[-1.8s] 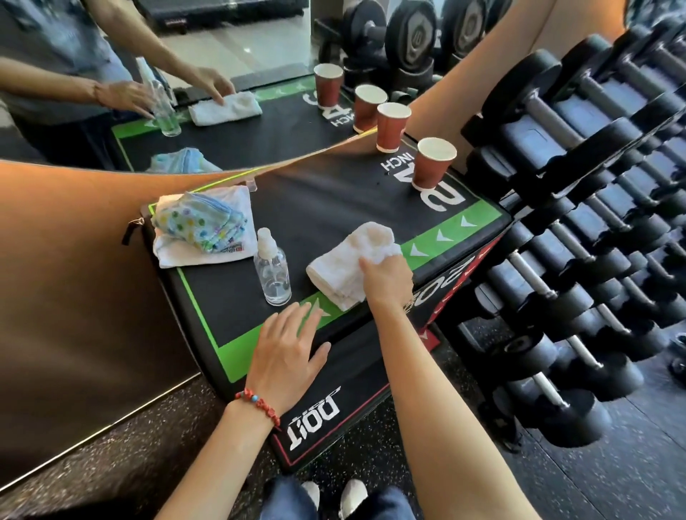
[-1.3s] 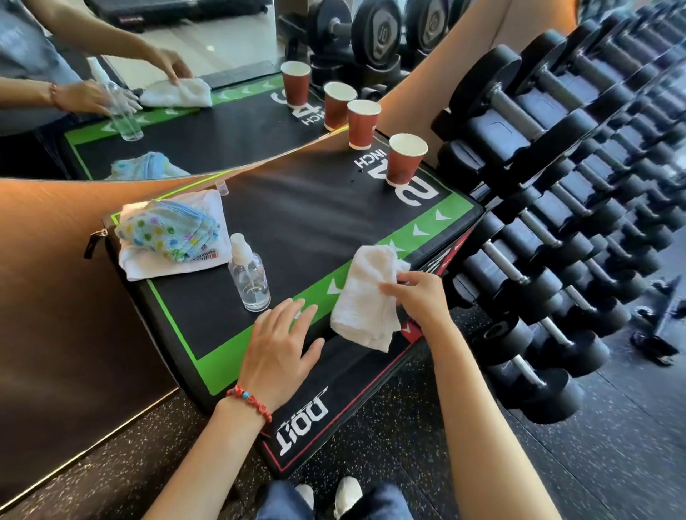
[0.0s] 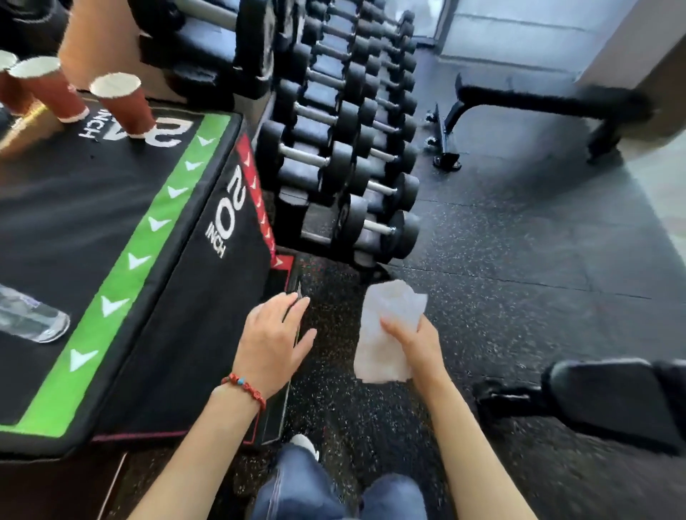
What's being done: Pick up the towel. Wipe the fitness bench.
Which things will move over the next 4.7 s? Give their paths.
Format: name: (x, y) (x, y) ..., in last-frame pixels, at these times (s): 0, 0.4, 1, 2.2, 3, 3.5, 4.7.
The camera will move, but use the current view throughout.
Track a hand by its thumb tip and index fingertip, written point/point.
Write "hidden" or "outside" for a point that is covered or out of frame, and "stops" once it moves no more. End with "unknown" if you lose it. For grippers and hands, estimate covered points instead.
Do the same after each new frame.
white towel: (386, 332) (569, 447) outside (676, 413) (621, 402) (595, 391) (642, 406)
left hand: (308, 335)/(299, 307) (479, 403)/(465, 369) (638, 445)/(641, 411) (634, 408)/(615, 391) (578, 393)/(569, 377) (575, 395)/(566, 378) (589, 397)/(585, 377)
right hand: (380, 318)/(385, 308) (565, 421)/(582, 410) outside (668, 403)/(675, 400) (616, 397)/(629, 390) (591, 384)/(596, 377) (637, 397)/(645, 396)

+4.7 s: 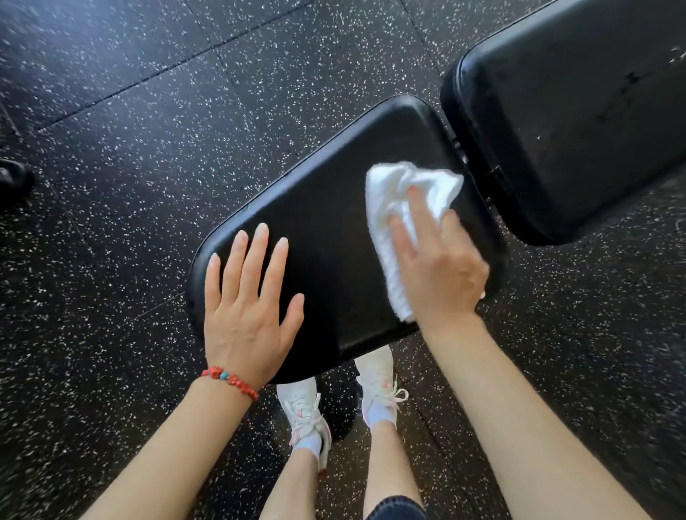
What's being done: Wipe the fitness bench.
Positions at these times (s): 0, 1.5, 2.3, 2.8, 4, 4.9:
white towel: (407, 231) (557, 221) (487, 94) (549, 163) (610, 155) (552, 51)
left hand: (293, 285)/(275, 236) (411, 235)/(388, 190) (452, 189)/(429, 147) (453, 188)/(430, 145) (525, 123)/(511, 78) (523, 124)/(512, 77)
right hand: (395, 215)/(414, 195) (554, 193)/(559, 173) (469, 90)/(494, 45) (526, 154)/(560, 126) (586, 139)/(617, 125) (543, 33)/(555, 13)

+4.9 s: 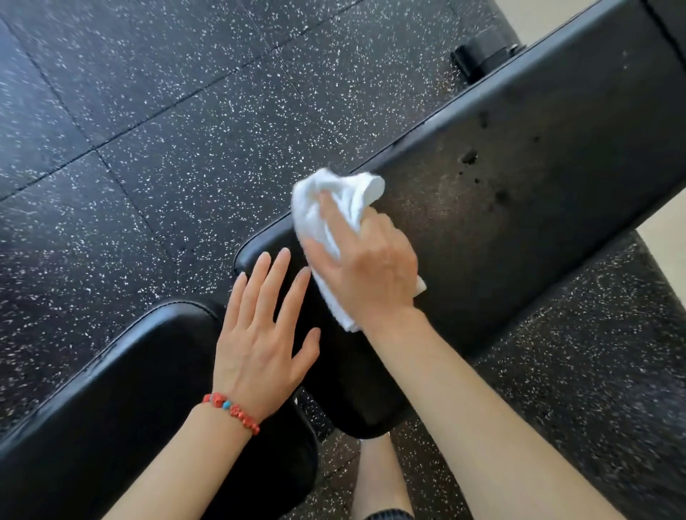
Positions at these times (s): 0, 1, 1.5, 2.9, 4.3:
white towel: (338, 236) (408, 194) (469, 256) (614, 154) (599, 40)
left hand: (311, 319)/(298, 265) (363, 267)/(335, 216) (397, 255)/(377, 205) (482, 227)/(460, 182) (508, 134)/(474, 101)
right hand: (319, 224)/(337, 194) (387, 185)/(404, 160) (450, 240)/(463, 218) (588, 144)/(595, 128) (583, 24)/(588, 2)

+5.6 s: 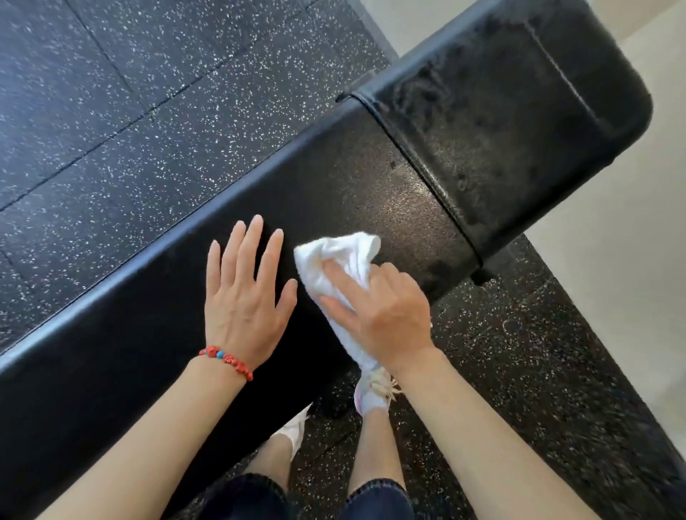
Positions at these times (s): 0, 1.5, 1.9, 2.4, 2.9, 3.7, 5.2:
white towel: (343, 287) (389, 120) (396, 108) (427, 90) (450, 85) (588, 143) (559, 34)
left hand: (288, 273)/(270, 231) (352, 195)/(330, 155) (386, 162)/(356, 128) (381, 160)/(353, 124) (380, 157)/(351, 123) (437, 123)/(424, 82) (496, 105)/(488, 56)
right hand: (324, 287)/(336, 261) (366, 111)/(380, 88) (375, 102)/(381, 78) (401, 95)/(411, 65) (429, 75)/(437, 61) (563, 130)/(592, 113) (535, 30)/(551, 3)

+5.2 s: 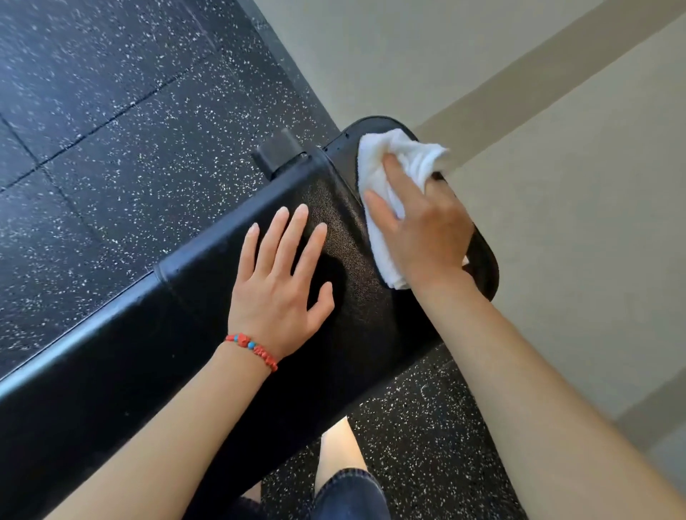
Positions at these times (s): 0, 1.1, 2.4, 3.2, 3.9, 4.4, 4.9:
white towel: (394, 198) (470, 434) hidden hidden hidden hidden hidden
left hand: (323, 275)/(315, 220) (276, 418)/(266, 325) unknown
right hand: (369, 192)/(386, 164) (474, 403)/(515, 358) unknown

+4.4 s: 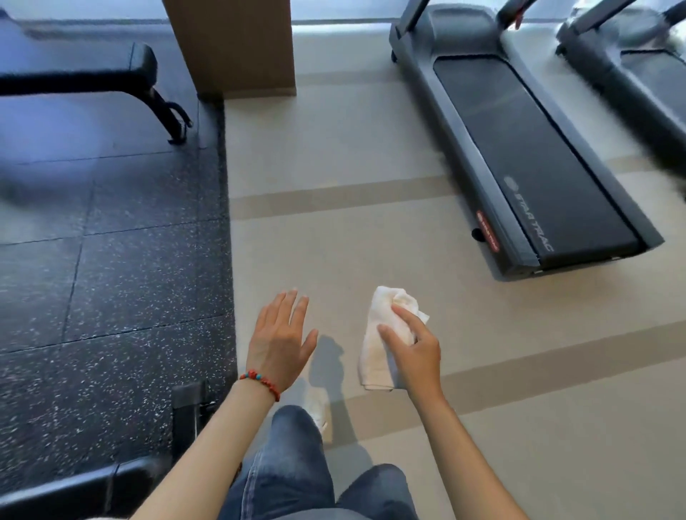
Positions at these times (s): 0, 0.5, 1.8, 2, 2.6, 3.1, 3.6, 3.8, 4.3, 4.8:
white towel: (388, 338) (336, 194) (211, 11) outside outside (109, 3) (136, 58) (139, 55) (136, 63) (124, 48)
left hand: (310, 341)/(299, 307) (278, 218)/(267, 193) (172, 26)/(158, 13) (152, 15)/(137, 4) outside (86, 21)/(77, 15) (108, 54)/(103, 57) (114, 64)/(108, 64) (115, 66)/(107, 63) (108, 62)/(100, 61)
right hand: (381, 325)/(389, 305) (330, 188)/(334, 170) (205, 5)/outside outside outside (107, 3)/outside (131, 59)/(134, 55) (132, 54)/(137, 53) (130, 63)/(134, 63) (119, 48)/(119, 45)

